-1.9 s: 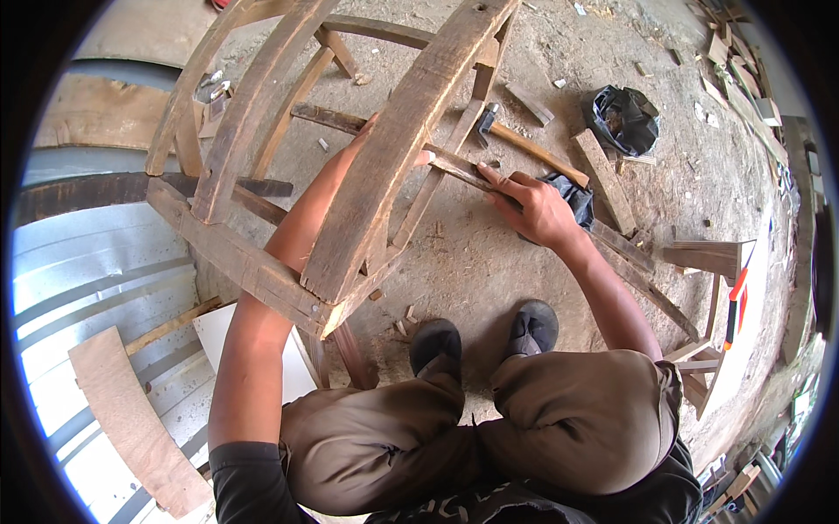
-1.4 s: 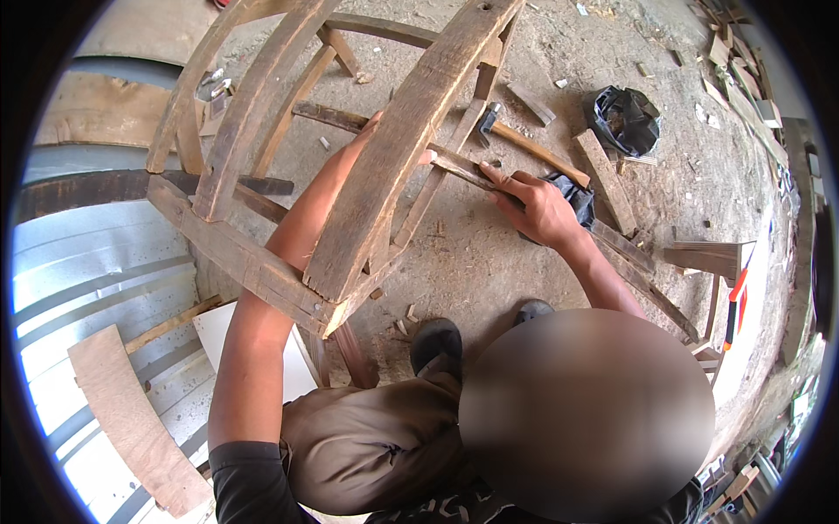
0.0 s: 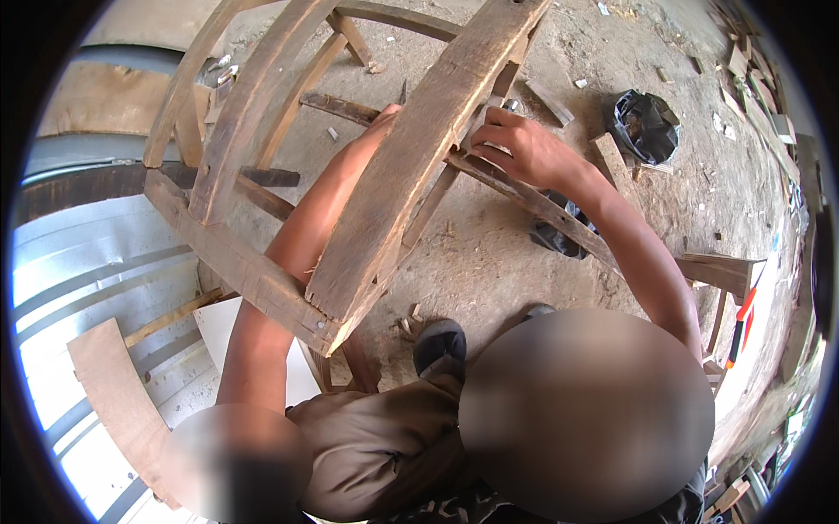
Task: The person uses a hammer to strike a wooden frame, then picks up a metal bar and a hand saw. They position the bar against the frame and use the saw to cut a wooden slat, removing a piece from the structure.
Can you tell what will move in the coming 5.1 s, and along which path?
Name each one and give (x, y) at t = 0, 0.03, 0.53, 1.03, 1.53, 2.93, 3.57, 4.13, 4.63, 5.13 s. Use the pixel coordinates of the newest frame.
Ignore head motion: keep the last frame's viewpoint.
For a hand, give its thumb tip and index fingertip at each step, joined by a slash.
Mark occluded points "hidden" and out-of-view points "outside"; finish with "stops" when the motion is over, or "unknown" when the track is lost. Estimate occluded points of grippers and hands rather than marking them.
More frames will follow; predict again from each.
long wooden slat: (522, 194) (522, 194) (528, 194) (530, 194) (528, 194) (552, 210) (561, 215) stops
small dark marking tool: hidden hidden hidden (514, 118) (494, 143) hidden hidden hidden hidden hidden
left hand: (431, 144)/(431, 137) (437, 145)/(436, 137) (441, 125)/(434, 132) (445, 137)/(438, 133) (443, 124)/(434, 131) (445, 143)/(443, 136) (429, 123)/(438, 125) (444, 129)/(444, 138) (430, 120)/(436, 129) (430, 123)/(438, 128)
right hand: (482, 154)/(479, 142) (484, 154)/(480, 142) (474, 149)/(469, 138) (492, 122)/(488, 114) (475, 146)/(474, 138) (472, 173)/(474, 168) stops

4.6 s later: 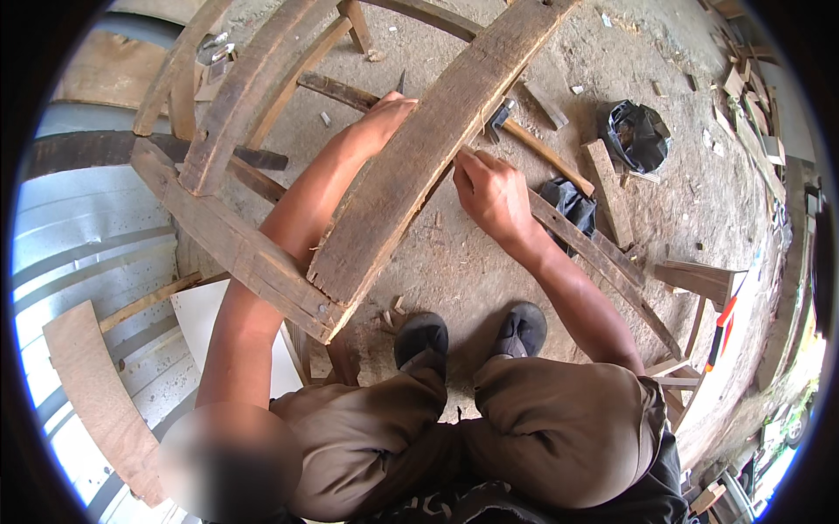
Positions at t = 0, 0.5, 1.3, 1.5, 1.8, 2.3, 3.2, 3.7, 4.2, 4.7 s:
long wooden slat: (541, 210) (545, 211) (541, 208) (544, 210) (565, 227) (548, 213) stops
small dark marking tool: hidden hidden hidden hidden (512, 171) (473, 167) (475, 168) (474, 166) (475, 165) (479, 160)
left hand: (422, 112)/(426, 122) (422, 115)/(429, 121) (406, 123)/(419, 118) (409, 122)/(423, 116) (433, 120)/(433, 119) (440, 143)/(435, 127) (433, 138)/(431, 120) (429, 139)/(429, 120) (409, 121)/(422, 113) (404, 128)/(416, 120)
right hand: (466, 163)/(467, 159) (467, 163)/(469, 160) (467, 170)/(464, 167) (471, 168)/(468, 160) (496, 158)/(497, 151) (461, 162)/(463, 156) (463, 159)/(468, 157) (461, 159)/(468, 159) (461, 159)/(466, 158) (466, 153)/(471, 151)

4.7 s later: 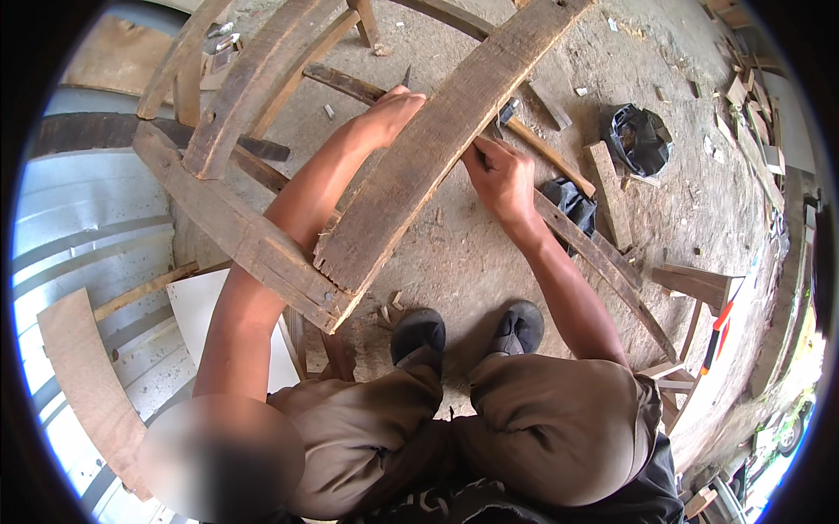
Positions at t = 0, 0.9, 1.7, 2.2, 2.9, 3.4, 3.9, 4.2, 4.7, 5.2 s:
long wooden slat: (548, 210) (544, 208) (548, 208) (548, 207) (547, 207) (548, 207) (548, 207) (549, 207) (554, 216) (498, 170)
small dark marking tool: (481, 157) (474, 165) (486, 156) (486, 155) (477, 165) (479, 160) (481, 156) (487, 158) (496, 177) (540, 150)
left hand: (406, 123)/(418, 115) (411, 110)/(421, 110) (412, 126)/(422, 120) (409, 127)/(420, 119) (414, 113)/(425, 111) (427, 114)/(425, 106) (440, 118)/(434, 112) (438, 122)/(434, 114) (437, 137)/(439, 121) (445, 114)/(443, 113)
right hand: (469, 149)/(474, 148) (464, 154)/(468, 153) (471, 146)/(475, 148) (471, 148)/(474, 150) (466, 150)/(472, 152) (465, 150)/(469, 151) (468, 148)/(475, 151) (471, 148)/(472, 149) (479, 167)/(479, 158) (528, 172)/(530, 155)

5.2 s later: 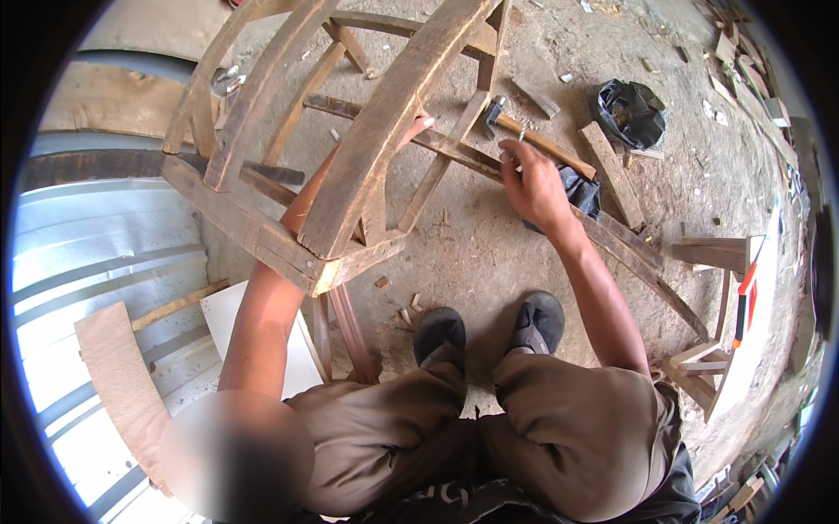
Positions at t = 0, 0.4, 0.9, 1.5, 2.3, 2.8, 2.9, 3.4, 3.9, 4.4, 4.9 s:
long wooden slat: (488, 165) (490, 170) (520, 177) (573, 208) (597, 223) (598, 230) (592, 228) (587, 225) (583, 221) (604, 223) (607, 224)
orange-handled hand saw: (749, 276) (749, 276) (749, 276) (749, 276) (749, 276) (749, 276) (749, 276) (747, 272) (746, 263) (750, 256) (605, 255)
left hand: (431, 123)/(431, 122) (361, 152)/(366, 141) (374, 287)/(366, 283) (528, 214)/(535, 177) (545, 215)/(537, 191) (541, 217)/(522, 198) (539, 217)/(522, 197) (540, 215)/(525, 196) (531, 214)/(518, 192) (551, 214)/(541, 193) (541, 210)/(531, 184)
right hand: (511, 161)/(511, 145) (496, 189)/(509, 174) (529, 196)/(537, 175) (587, 227)/(595, 204) (612, 276)/(617, 266) (674, 286)/(702, 283) (712, 282)/(744, 287) (733, 293)/(745, 290) (735, 282)/(742, 281) (727, 285)/(726, 283) (575, 304)/(572, 314)

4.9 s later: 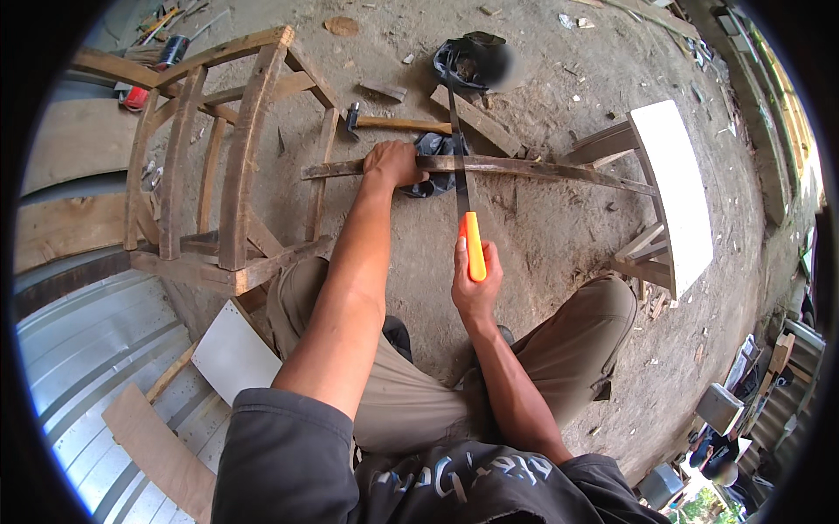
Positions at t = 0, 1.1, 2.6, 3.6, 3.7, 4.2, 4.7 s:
orange-handled hand saw: (463, 190) (450, 201) (456, 223) (459, 221) (457, 230) (457, 219) (460, 228)
left hand: (422, 177)/(408, 160) (439, 171)/(409, 158) (438, 175)/(407, 161) (421, 148)/(405, 155) stops
right hand: (460, 240)/(465, 249) (445, 248)/(453, 257) (453, 285)/(458, 291) (458, 290)/(460, 300) (459, 292)/(461, 306) (459, 288)/(460, 304) (460, 299)/(459, 312)

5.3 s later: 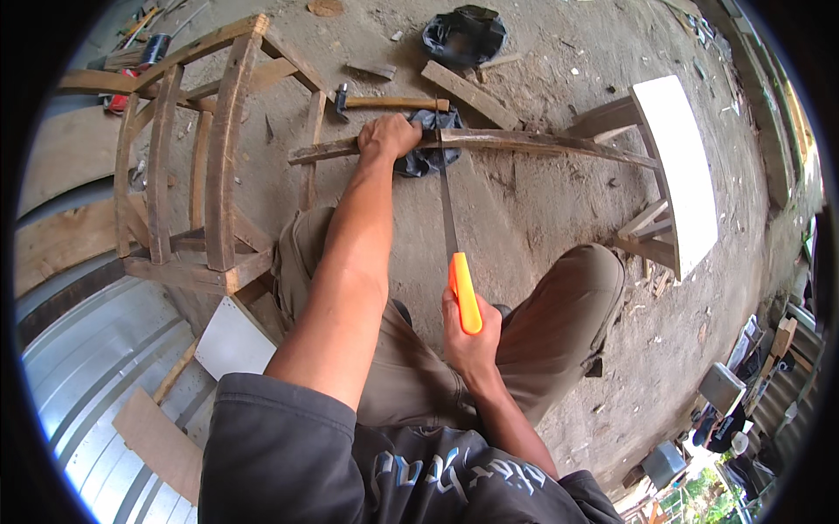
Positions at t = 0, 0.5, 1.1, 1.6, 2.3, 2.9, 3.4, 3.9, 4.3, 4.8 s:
orange-handled hand saw: (448, 223) (452, 228) (454, 211) (452, 213) (452, 203) (453, 193) (455, 216) (454, 219) (451, 206) (458, 224)
right hand: (451, 296)/(452, 309) (453, 294)/(455, 314) (459, 288)/(469, 293) (455, 275)/(464, 283) (457, 268)/(467, 279) (454, 258)/(463, 271) (454, 274)/(460, 287) (456, 279)/(462, 291) (452, 275)/(459, 290) (460, 282)/(463, 291)

